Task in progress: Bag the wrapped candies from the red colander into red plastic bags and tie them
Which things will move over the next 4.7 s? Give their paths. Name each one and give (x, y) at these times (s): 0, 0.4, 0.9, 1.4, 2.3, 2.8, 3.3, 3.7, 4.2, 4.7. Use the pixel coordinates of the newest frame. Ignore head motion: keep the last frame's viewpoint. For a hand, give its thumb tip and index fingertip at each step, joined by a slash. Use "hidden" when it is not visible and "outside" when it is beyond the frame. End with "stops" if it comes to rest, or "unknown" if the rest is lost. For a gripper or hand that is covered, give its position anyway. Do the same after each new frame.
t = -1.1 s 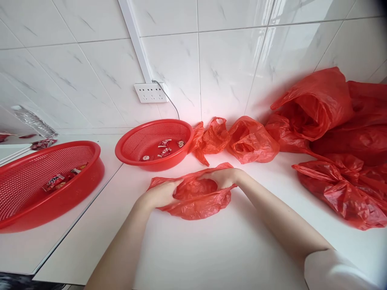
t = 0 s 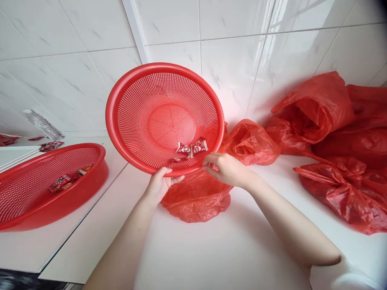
small round red colander: (166, 121) (187, 118) (171, 120) (193, 119) (195, 115) (179, 113) (189, 119) (187, 120) (177, 121) (186, 119)
red and white wrapped candy: (183, 151) (206, 158) (199, 175) hidden hidden (200, 186) hidden hidden hidden hidden
red and white wrapped candy: (180, 146) (195, 151) (183, 150) (199, 152) (199, 152) (194, 155) (200, 160) (190, 175) (196, 186) (198, 190)
small dark red wrapped candy: (199, 147) (198, 147) (196, 148) (215, 151) hidden hidden hidden (208, 156) (198, 157) (198, 172)
left hand: (174, 169)/(175, 165) (184, 175)/(184, 176) (177, 170)/(177, 172) (188, 177)/(192, 173) (186, 177)/(189, 176) (181, 173)/(184, 170) (187, 176)/(190, 174) (185, 175)/(191, 173) (180, 172)/(182, 173) (179, 173)/(181, 172)
right hand: (207, 168)/(205, 170) (207, 164)/(206, 151) (202, 183)/(199, 174) (195, 180)/(189, 163) (208, 160)/(203, 153) (200, 174)/(200, 172) (195, 175)/(196, 155) (193, 183)/(191, 172) (196, 179)/(197, 179) (199, 177)/(194, 170)

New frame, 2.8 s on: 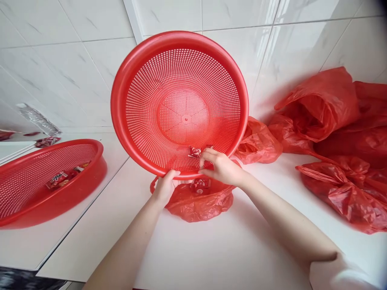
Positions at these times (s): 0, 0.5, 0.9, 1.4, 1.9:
small round red colander: (180, 108) (190, 115) (188, 116) (177, 116) (187, 114)
red and white wrapped candy: (195, 152) (201, 158) (191, 173) (197, 184) (198, 188)
small dark red wrapped candy: hidden hidden (209, 154) (199, 154) (199, 170)
left hand: (182, 171)/(184, 168) (188, 174)/(191, 172) (186, 173)/(192, 171) (180, 170)/(182, 171) (179, 171)/(182, 170)
right hand: (201, 171)/(201, 169) (196, 172)/(197, 152) (194, 181)/(192, 169) (197, 177)/(198, 177) (200, 175)/(195, 167)

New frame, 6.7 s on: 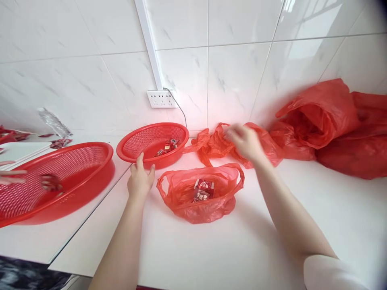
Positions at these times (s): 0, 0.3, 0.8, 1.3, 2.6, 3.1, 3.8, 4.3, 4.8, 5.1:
thin orange-red plastic bag: (216, 143) (212, 141) (181, 149) (193, 157) (175, 177) (183, 173) (193, 167) (195, 154) (200, 155) (200, 156)
red and white wrapped candy: (206, 187) (206, 187) (206, 187) (206, 187) (206, 187) (206, 187) (206, 187) (206, 187) (204, 193) (203, 196)
left hand: (155, 165)/(142, 154) (152, 166)/(141, 154) (176, 164)/(188, 159) (180, 172)/(181, 161) (187, 173)/(181, 175) unknown
right hand: (219, 142)/(219, 136) (226, 151)/(220, 149) (207, 171)/(201, 171) (207, 165)/(204, 151) (230, 183)/(219, 193) unknown

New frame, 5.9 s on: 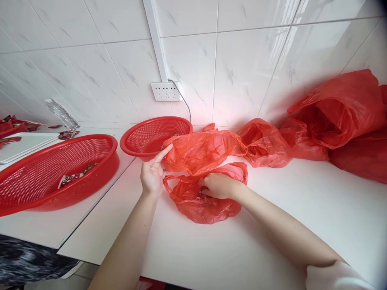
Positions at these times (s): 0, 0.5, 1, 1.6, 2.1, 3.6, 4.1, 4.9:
wide red plastic bag: (206, 199) (206, 199) (206, 199) (206, 199) (206, 199) (206, 199) (206, 199) (205, 209)
red and white wrapped candy: (210, 169) (213, 151) hidden hidden hidden hidden hidden hidden
red and white wrapped candy: (210, 185) (210, 185) (210, 185) (210, 185) (211, 185) (207, 183) (212, 167) (211, 160)
left hand: (154, 157)/(171, 145) (159, 160)/(178, 148) (160, 157)/(174, 154) (161, 159)/(180, 162) (159, 160)/(178, 154) (158, 158)/(177, 148) (162, 165)/(186, 169) (162, 162)/(184, 161)
right hand: (205, 190)/(206, 195) (220, 146)/(218, 149) (217, 154)/(217, 157) (218, 173)/(221, 180) (218, 184)/(211, 187) (210, 188)/(209, 184) (217, 173)/(209, 165) (207, 222)/(198, 205)

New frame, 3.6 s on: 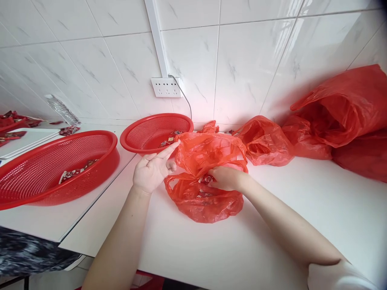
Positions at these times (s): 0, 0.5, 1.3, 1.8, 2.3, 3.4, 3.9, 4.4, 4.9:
wide red plastic bag: (206, 198) (206, 198) (204, 206) (207, 209) stops
thin orange-red plastic bag: (209, 151) (209, 151) (209, 151) (209, 151) (209, 151) (210, 154) (209, 154) (207, 128) (197, 130)
red and white wrapped candy: (207, 180) (212, 164) (212, 157) (212, 157) (212, 157) (212, 157) hidden hidden hidden
small dark red wrapped candy: hidden hidden hidden (209, 185) (192, 154) (192, 154) hidden hidden hidden
left hand: (157, 154)/(177, 144) (161, 161)/(186, 166) (162, 158)/(184, 157) (161, 158)/(184, 157) (162, 158)/(185, 158) (160, 157)/(181, 156) (167, 166)/(183, 164) (151, 102)/(153, 111) (191, 89)/(191, 70)
right hand: (210, 185)/(209, 181) (217, 170)/(209, 162) (207, 218)/(198, 202) (211, 187)/(210, 193) (199, 196)/(191, 200) (240, 149)/(238, 154) (232, 165)/(227, 166) (253, 92)/(257, 81) (225, 53)/(228, 49)

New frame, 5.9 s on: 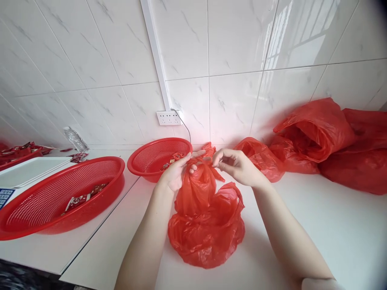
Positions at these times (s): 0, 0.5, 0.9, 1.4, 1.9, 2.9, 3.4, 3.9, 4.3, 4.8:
thin orange-red plastic bag: (196, 187) (196, 174) (202, 176) (209, 190) (212, 179) (208, 186) (215, 164) (359, 207) (383, 233) (383, 233)
left hand: (193, 153)/(202, 154) (193, 155)/(199, 155) (188, 153)/(196, 152) (200, 158)/(205, 143) (186, 154)/(188, 168) (182, 168)/(181, 169) (179, 167)/(179, 163) (178, 176)/(180, 167) (151, 166)/(146, 181) (166, 180)/(166, 179)
right hand: (215, 163)/(215, 167) (204, 165)/(204, 167) (198, 177)/(204, 179) (205, 159)/(204, 169) (224, 143)/(223, 156) (208, 168)/(210, 166) (221, 161)/(217, 161) (359, 195)/(361, 193) (292, 182)/(292, 179) (215, 181)/(212, 183)

